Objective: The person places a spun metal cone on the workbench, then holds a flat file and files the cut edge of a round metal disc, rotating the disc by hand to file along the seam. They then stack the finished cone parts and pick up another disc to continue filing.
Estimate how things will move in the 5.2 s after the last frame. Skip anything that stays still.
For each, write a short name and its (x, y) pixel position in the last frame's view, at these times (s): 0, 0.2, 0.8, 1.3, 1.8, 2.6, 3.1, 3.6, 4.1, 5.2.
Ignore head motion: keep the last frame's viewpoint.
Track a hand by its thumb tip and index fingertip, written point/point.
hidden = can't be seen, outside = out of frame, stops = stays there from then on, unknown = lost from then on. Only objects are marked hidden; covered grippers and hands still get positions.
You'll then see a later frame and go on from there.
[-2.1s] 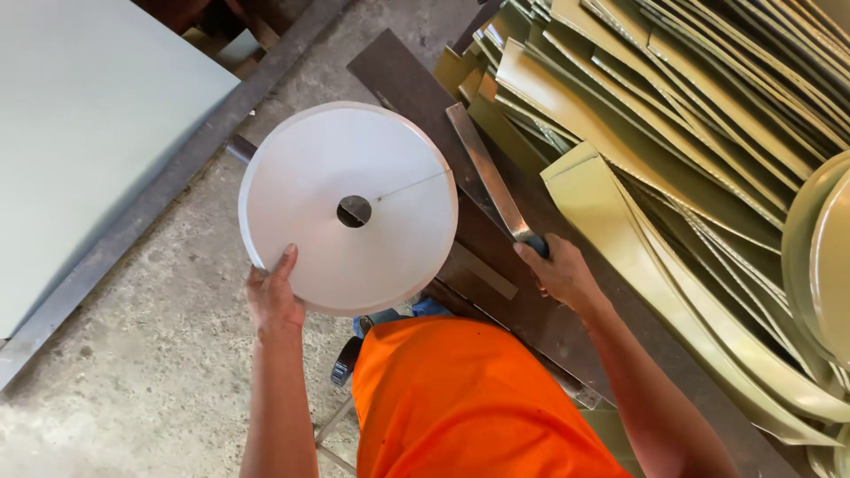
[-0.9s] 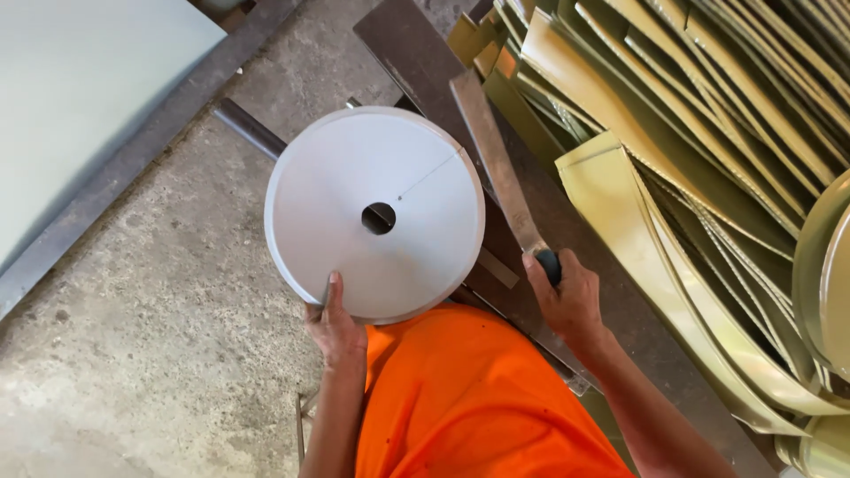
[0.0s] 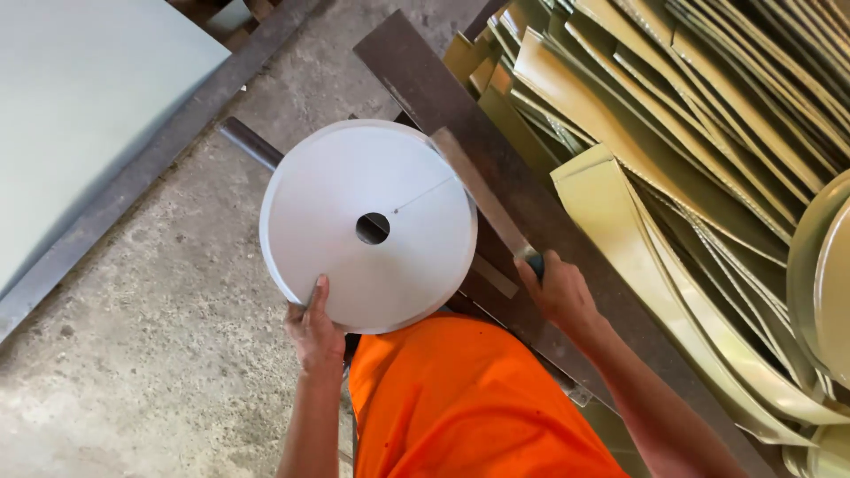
flat metal file with blue handle: (489, 206) (504, 179) (492, 204) (487, 191) (483, 189) (496, 190) (482, 188) (480, 190) (505, 169) (492, 175)
left hand: (327, 281)/(301, 271) (323, 272)/(302, 257) (312, 262)/(295, 247) (306, 242)/(297, 228) (277, 230)/(276, 211) (308, 265)/(286, 241) (300, 235)/(288, 208) (283, 222)/(264, 183) (321, 262)/(306, 244) (318, 208)/(316, 177)
right hand: (523, 263)/(548, 271) (532, 262)/(555, 269) (523, 260)/(552, 268) (516, 254)/(542, 262) (510, 251)/(536, 259) (521, 252)/(548, 261) (515, 249)/(541, 257) (510, 251)/(537, 262) (527, 243)/(553, 260) (520, 245)/(547, 259)

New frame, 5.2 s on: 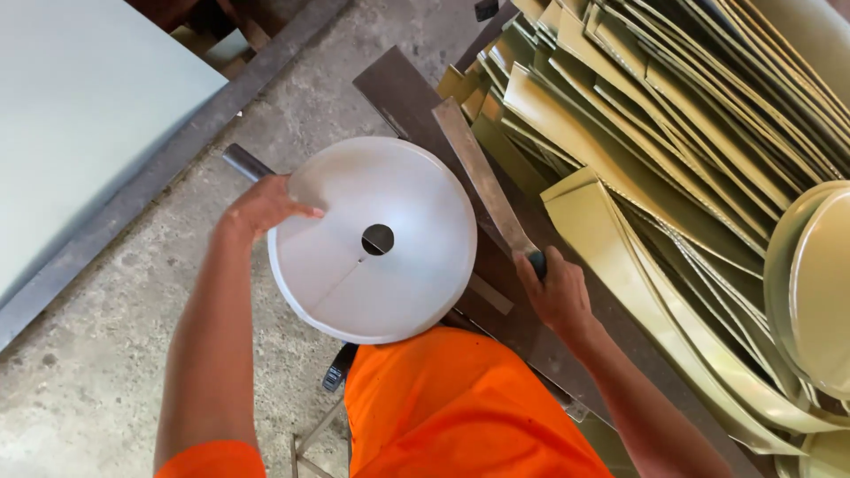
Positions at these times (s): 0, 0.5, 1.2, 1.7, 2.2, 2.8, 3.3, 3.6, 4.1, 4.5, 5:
shallow metal cone with centre hole, grey inside and gold outside: (375, 239) (379, 239) (376, 239) (375, 241) (375, 243) (372, 238) (376, 240) (373, 234) (368, 231) (355, 231) (336, 210)
flat metal file with blue handle: (490, 191) (475, 216) (486, 206) (488, 200) (477, 210) (489, 200) (488, 210) (487, 207) (494, 193) (478, 189) (506, 189)
left hand: (320, 219)/(319, 189) (284, 281)/(292, 259) (322, 280)/(296, 260) (311, 254)/(294, 231) (310, 226)/(302, 201) (317, 280)/(297, 260) (308, 244)/(296, 216) (307, 223)/(300, 194) (313, 195)/(314, 167) (315, 179)/(320, 157) (292, 154)/(299, 131)
right hand: (517, 258)/(542, 273) (506, 268)/(532, 280) (515, 265)/(540, 278) (515, 265)/(542, 276) (509, 266)/(536, 277) (515, 269)/(540, 282) (515, 267)/(541, 278) (513, 262)/(539, 273) (514, 258)/(539, 271) (503, 252)/(528, 266) (539, 248)/(559, 247)

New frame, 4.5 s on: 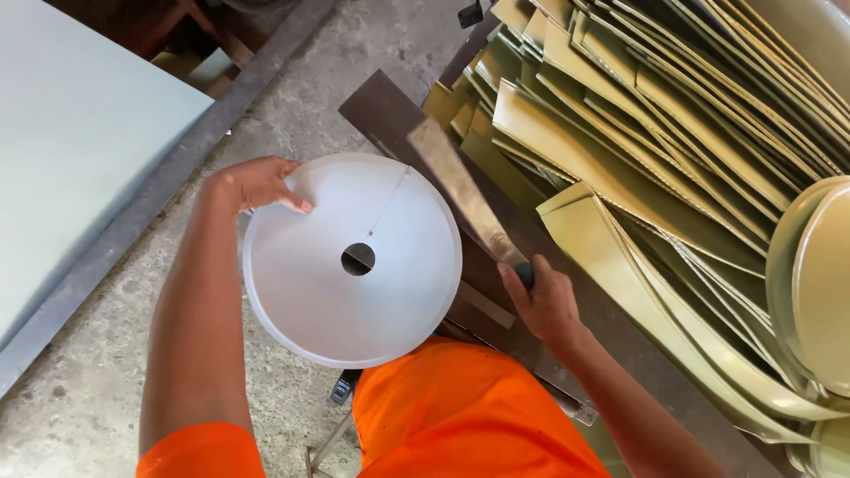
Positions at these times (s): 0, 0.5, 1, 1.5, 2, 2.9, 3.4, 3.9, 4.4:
shallow metal cone with centre hole, grey inside and gold outside: (353, 259) (330, 244) (779, 282) outside outside outside outside outside outside
flat metal file with blue handle: (473, 207) (474, 206) (462, 180) (448, 154) stops
stack of shallow gold cones: (814, 285) (814, 285) (814, 285) (813, 262) (811, 237) outside outside outside outside
left hand: (310, 213)/(314, 188) (284, 196)/(289, 169) (746, 342)/(829, 354) outside outside outside outside outside outside
right hand: (502, 271)/(529, 281) (537, 267)/(557, 262) outside/(849, 369) outside outside outside outside outside outside

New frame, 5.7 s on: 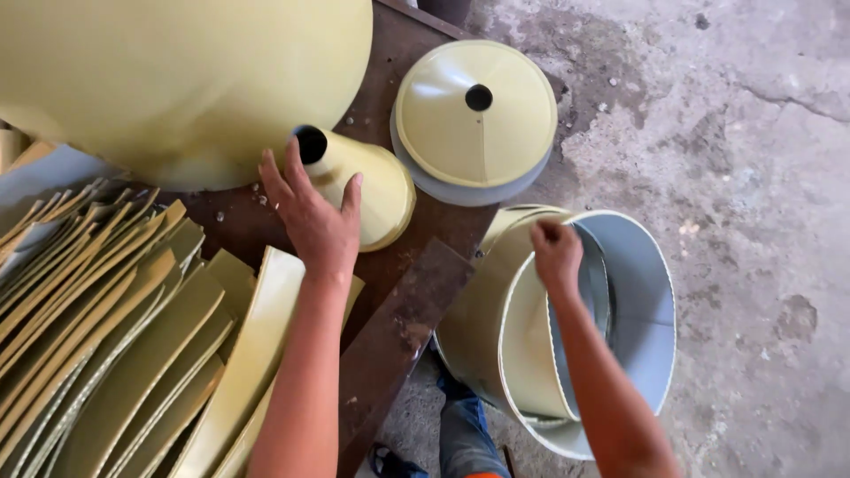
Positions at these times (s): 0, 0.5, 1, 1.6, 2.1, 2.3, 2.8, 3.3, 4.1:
tall gold funnel cone: (356, 186) (335, 223) (335, 223) hidden hidden hidden hidden hidden hidden
left hand: (360, 184)/(293, 147) outside outside outside outside outside outside outside outside
right hand: (533, 229)/(542, 226) (474, 456)/(478, 453) outside outside outside outside outside outside outside

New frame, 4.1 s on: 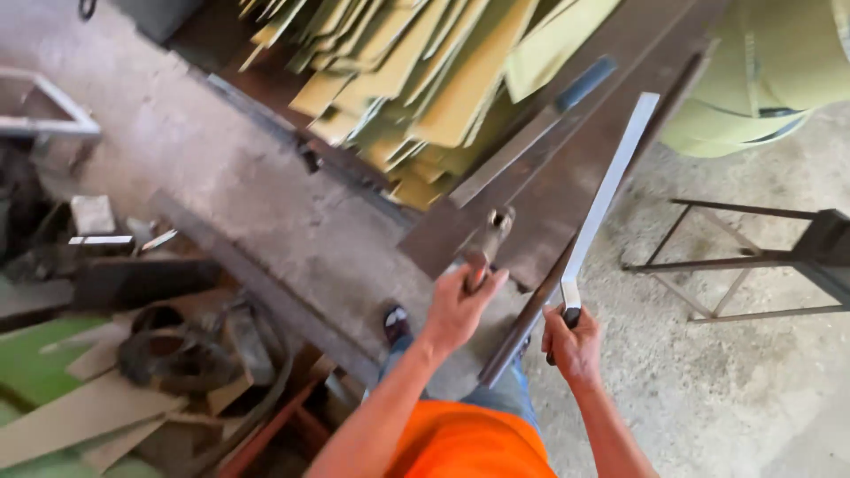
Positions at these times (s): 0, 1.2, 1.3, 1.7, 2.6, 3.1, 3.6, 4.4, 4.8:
small hammer with steel handle: (486, 250) (195, 12) (198, 6) (212, 22) outside (217, 19) outside outside outside
flat metal bar with black handle: (604, 210) (173, 69) (169, 57) (180, 45) (107, 17) (186, 37) outside outside outside
left hand: (498, 288)/(491, 300) (186, 35)/(167, 21) (189, 31)/(170, 12) (198, 50)/(191, 36) outside outside outside outside outside
right hand: (546, 316)/(550, 331) (186, 107)/(200, 111) (193, 109)/(207, 113) (269, 157)/(279, 163) (139, 45)/(169, 31) (195, 28)/(224, 34) outside outside outside

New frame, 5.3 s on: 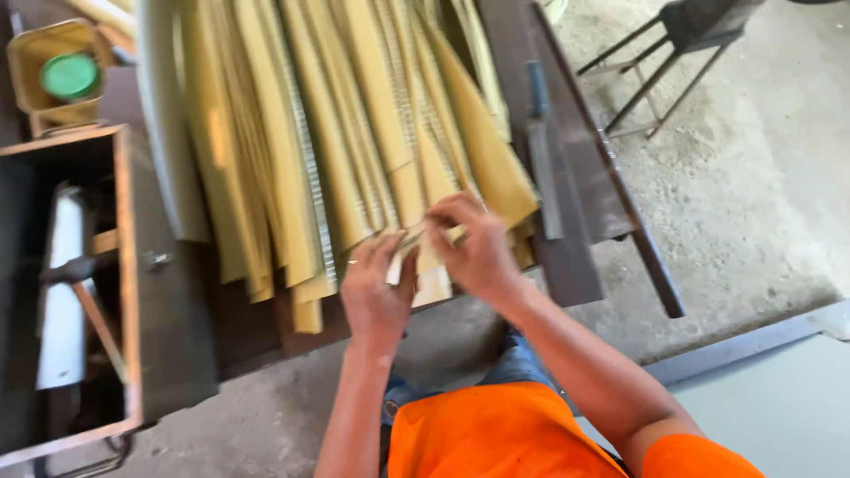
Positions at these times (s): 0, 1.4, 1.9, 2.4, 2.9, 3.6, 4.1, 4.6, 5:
flat metal file with blue handle: (543, 149) (543, 149) (543, 149) (577, 168) (609, 198) (602, 208) (607, 214) (666, 195) (666, 199)
long dark steel beam: (534, 113) (644, 44) (676, 39) outside stops
long curved sheet metal strip, gold with grey back: (481, 66) (481, 66) (481, 66) (481, 66) (481, 66) (485, 3) outside (586, 70) (586, 71)
left hand: (409, 249)/(397, 233) (601, 213)/(588, 240) (620, 215)/(600, 239) (621, 221)/(593, 234) (603, 216)/(584, 223) (513, 82)/(498, 60) (523, 52)/(511, 49) (644, 139)/(633, 140) (637, 154)/(634, 129)
right hand: (429, 222)/(433, 212) (619, 208)/(634, 221) (640, 186)/(650, 183) (593, 121)/(582, 101) (687, 211)/(701, 211) (681, 231)/(696, 233) (686, 229)/(696, 234) (724, 204)/(733, 225) (726, 204)/(735, 223)

